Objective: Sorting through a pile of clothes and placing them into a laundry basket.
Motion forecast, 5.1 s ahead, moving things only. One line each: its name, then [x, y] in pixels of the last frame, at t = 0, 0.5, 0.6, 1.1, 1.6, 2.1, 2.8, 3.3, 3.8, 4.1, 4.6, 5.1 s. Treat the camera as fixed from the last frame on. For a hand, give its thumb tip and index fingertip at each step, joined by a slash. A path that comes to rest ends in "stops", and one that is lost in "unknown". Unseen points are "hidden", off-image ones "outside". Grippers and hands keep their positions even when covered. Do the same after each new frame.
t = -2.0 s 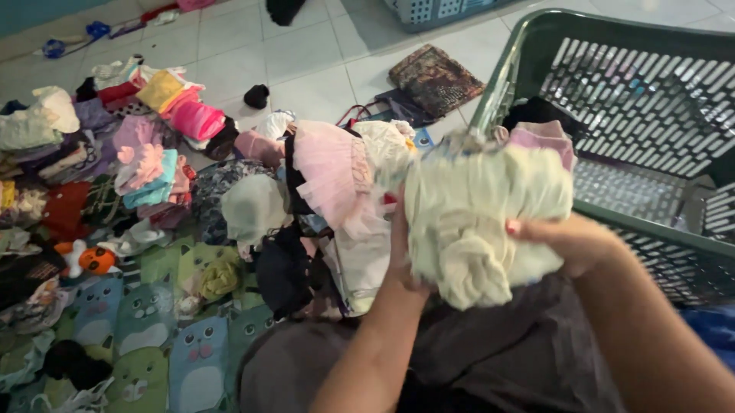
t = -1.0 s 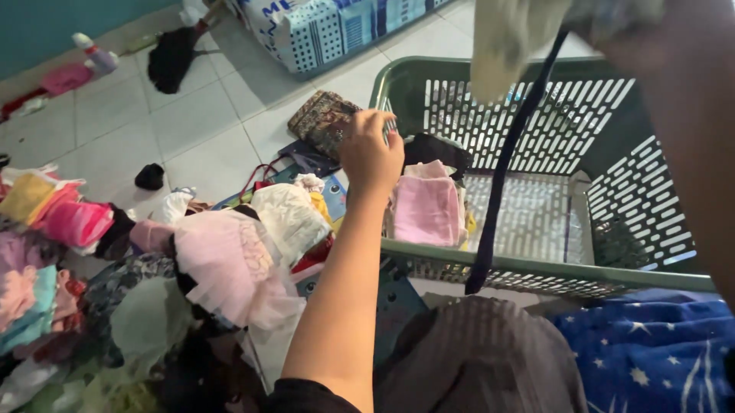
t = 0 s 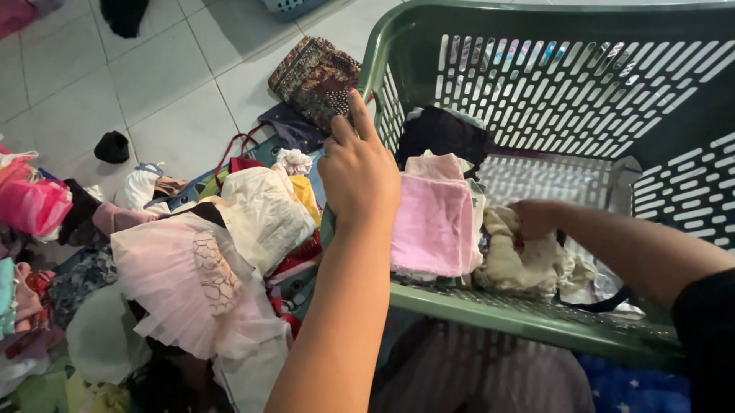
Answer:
green laundry basket: [551, 172] [548, 178] [548, 175] [550, 176] [562, 169] [687, 179] stops
pale cream clothes bundle: [528, 258] [526, 249] [524, 246] [508, 242] [524, 242] stops
pink tutu clothes stack: [189, 281] [189, 281] [189, 281] [189, 281] [189, 281] [189, 281] [189, 281] [196, 279] [199, 306] [258, 315] [532, 270] outside
left hand: [378, 148]/[347, 92] [380, 145]/[350, 90] [382, 144]/[349, 88] [379, 141]/[343, 86] [371, 135]/[337, 83] [328, 144]/[318, 121] [130, 348]/[121, 340] [155, 305]/[168, 307] [146, 330]/[188, 289] [231, 354]/[230, 284] [490, 293]/[483, 233] [629, 234]/[613, 200]
right hand: [515, 247]/[504, 234] [578, 255]/[578, 262] [552, 237]/[556, 259] [504, 243]/[520, 256] [498, 238]/[525, 245] [469, 301]/[457, 269] [246, 369]/[263, 329] [203, 301]/[219, 273] [198, 333]/[212, 272] [255, 348]/[271, 271] [592, 304]/[546, 228] outside

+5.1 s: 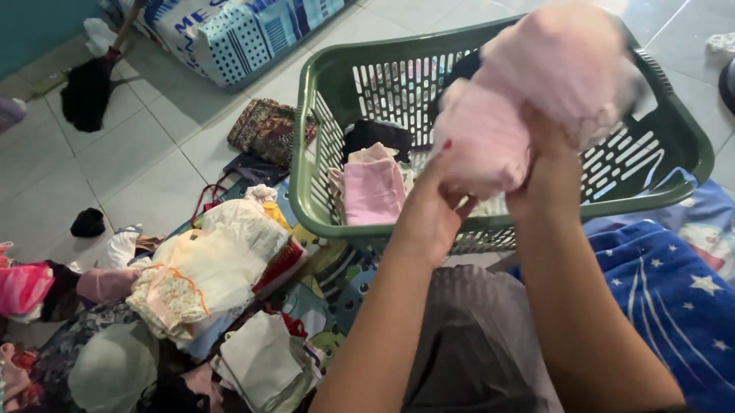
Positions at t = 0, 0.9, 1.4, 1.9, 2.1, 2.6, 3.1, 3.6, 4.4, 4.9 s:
green laundry basket: [494, 132] [494, 132] [465, 136] [461, 131] [465, 131] [463, 129] [460, 130] [458, 131] [467, 134] [318, 254]
pink tutu clothes stack: [528, 103] [491, 166] [444, 215] [442, 206] [445, 207] [444, 205] [443, 205] [444, 205] [447, 206] [427, 212]
left hand: [444, 157]/[449, 148] [410, 159]/[402, 149] [399, 166]/[393, 158] [394, 166]/[385, 155] [397, 178]/[383, 152] [402, 188]/[385, 156] [401, 190]/[385, 155] [403, 190]/[384, 154] [403, 187]/[385, 150] [391, 130]/[389, 129]
right hand: [527, 109]/[536, 85] [475, 148]/[474, 154] [442, 200]/[460, 187] [435, 248]/[422, 199] [436, 245]/[422, 199] [436, 239]/[423, 196] [436, 240]/[423, 196] [435, 241]/[423, 196] [439, 242]/[423, 195] [398, 214]/[392, 198]

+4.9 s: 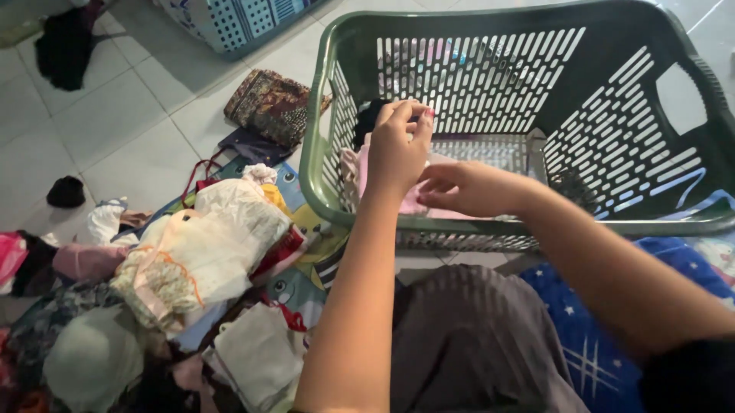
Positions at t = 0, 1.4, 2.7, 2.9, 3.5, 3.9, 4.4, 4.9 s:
green laundry basket: [511, 126] [511, 126] [511, 126] [511, 126] [511, 126] [511, 126] [511, 126] [464, 143]
stack with orange-trimmed cream dress: [181, 273] [181, 273] [150, 261] [178, 293] [328, 186] [464, 135] [488, 149] [460, 136]
left hand: [429, 114]/[425, 113] [199, 396]/[174, 385] [104, 339]/[140, 308] [69, 364]/[121, 310] [202, 233]/[240, 170] [357, 151]/[353, 163] [366, 165]/[369, 152] [340, 114]/[300, 77]
right hand: [425, 206]/[418, 188] [242, 356]/[267, 301] [150, 302]/[126, 256] [173, 401]/[82, 368] [350, 205]/[325, 196] [483, 136]/[468, 134] [492, 155]/[507, 150] [453, 144]/[472, 130]

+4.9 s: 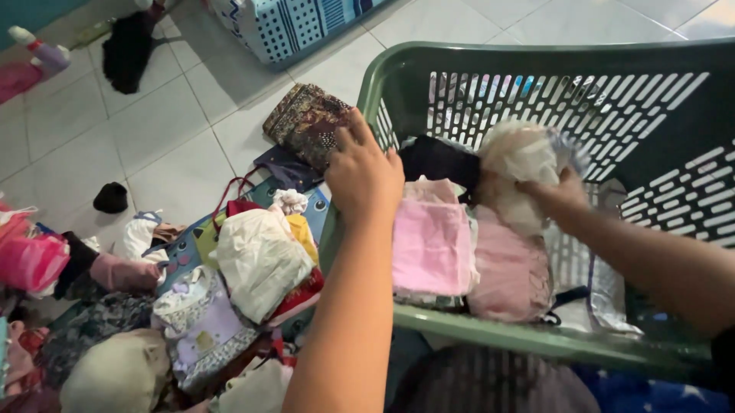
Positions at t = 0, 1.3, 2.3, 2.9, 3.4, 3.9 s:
green laundry basket: [540, 201] [520, 201] [539, 201] [554, 203] stops
stack with orange-trimmed cream dress: [526, 172] [509, 177] stops
stack of folded white and pastel cloths: [258, 390] [258, 390] [258, 390] [258, 390] [258, 390] [278, 404]
left hand: [388, 152]/[346, 110] [381, 157]/[348, 108] [361, 158]/[332, 112] [324, 324]/[300, 288] outside outside
right hand: [518, 184]/[543, 167] [489, 167]/[524, 145] [472, 246]/[470, 228] [437, 312]/[449, 307] outside/[292, 398] [273, 409]/[288, 398]

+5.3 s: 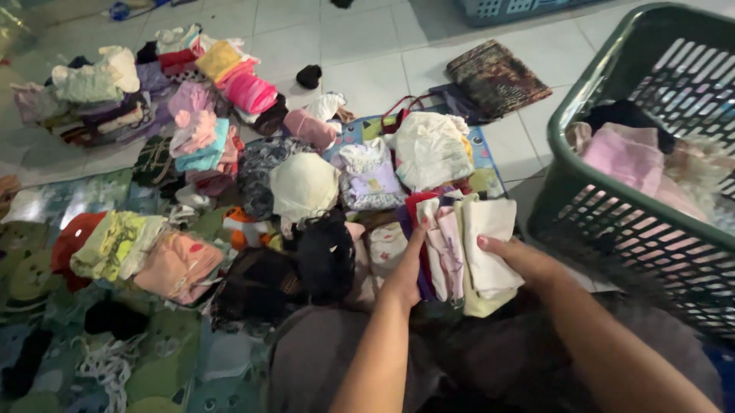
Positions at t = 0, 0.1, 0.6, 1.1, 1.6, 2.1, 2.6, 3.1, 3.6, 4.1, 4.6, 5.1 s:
green laundry basket: [649, 166] [649, 166] [649, 166] [649, 166] [649, 166] outside outside [678, 169] stops
stack of folded white and pastel cloths: [465, 252] [477, 247] [698, 151] outside [714, 209] [689, 203] [677, 195] [693, 198] stops
moon and star print clothes stack: [387, 247] [387, 247] [387, 247] [387, 247] [387, 247] [387, 247] [387, 247] [387, 247] [387, 247] [415, 258] [435, 268] [484, 221]
left hand: [425, 223]/[448, 224] [437, 219]/[462, 222] [669, 95]/[640, 89] outside [713, 107]/[703, 96] [621, 112]/[595, 83] [611, 98]/[605, 87] [581, 180]/[560, 141] [403, 246]/[392, 236] [413, 272]/[376, 258] [419, 262]/[416, 265] [459, 222]/[463, 212]
right hand: [480, 239]/[470, 244] [491, 235]/[478, 232] outside/[669, 128] outside [710, 178]/[707, 202] [637, 216]/[680, 155] [635, 208]/[666, 149] [674, 157]/[673, 144] [528, 196]/[528, 191] [428, 268]/[443, 267] [437, 281]/[432, 274] [504, 238]/[478, 234]

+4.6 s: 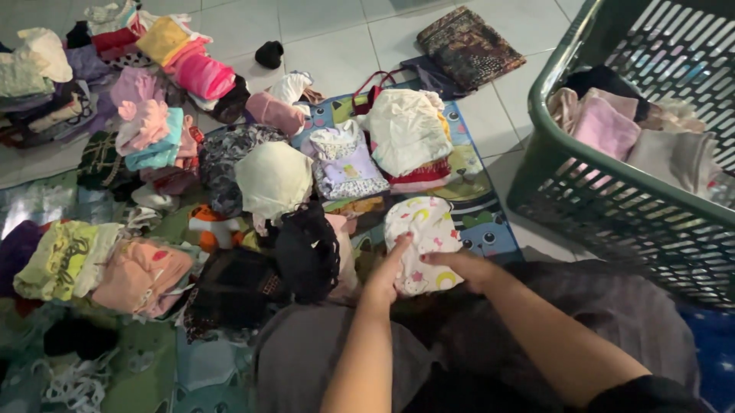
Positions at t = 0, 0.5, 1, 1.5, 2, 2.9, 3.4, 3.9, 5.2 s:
green laundry basket: [637, 143] [637, 143] [637, 143] [724, 147] [718, 152] [686, 126] [719, 126] [716, 137] [581, 153]
moon and star print clothes stack: [423, 244] [474, 192] [701, 98] outside outside [604, 58] [614, 45] [604, 66] [604, 66]
left hand: [406, 239]/[402, 242] [449, 195]/[451, 184] [619, 86]/[590, 70] [581, 79]/[546, 41] [563, 60]/[553, 46] [559, 57]/[550, 45] [553, 56]/[549, 48] [545, 68]/[534, 57] [354, 225]/[348, 216]
right hand: [426, 258]/[419, 250] [496, 209]/[467, 207] [709, 129]/[693, 102] outside outside/[712, 14] [585, 109]/[569, 77] [597, 90]/[597, 49] [571, 136]/[561, 118] [373, 202]/[358, 163]

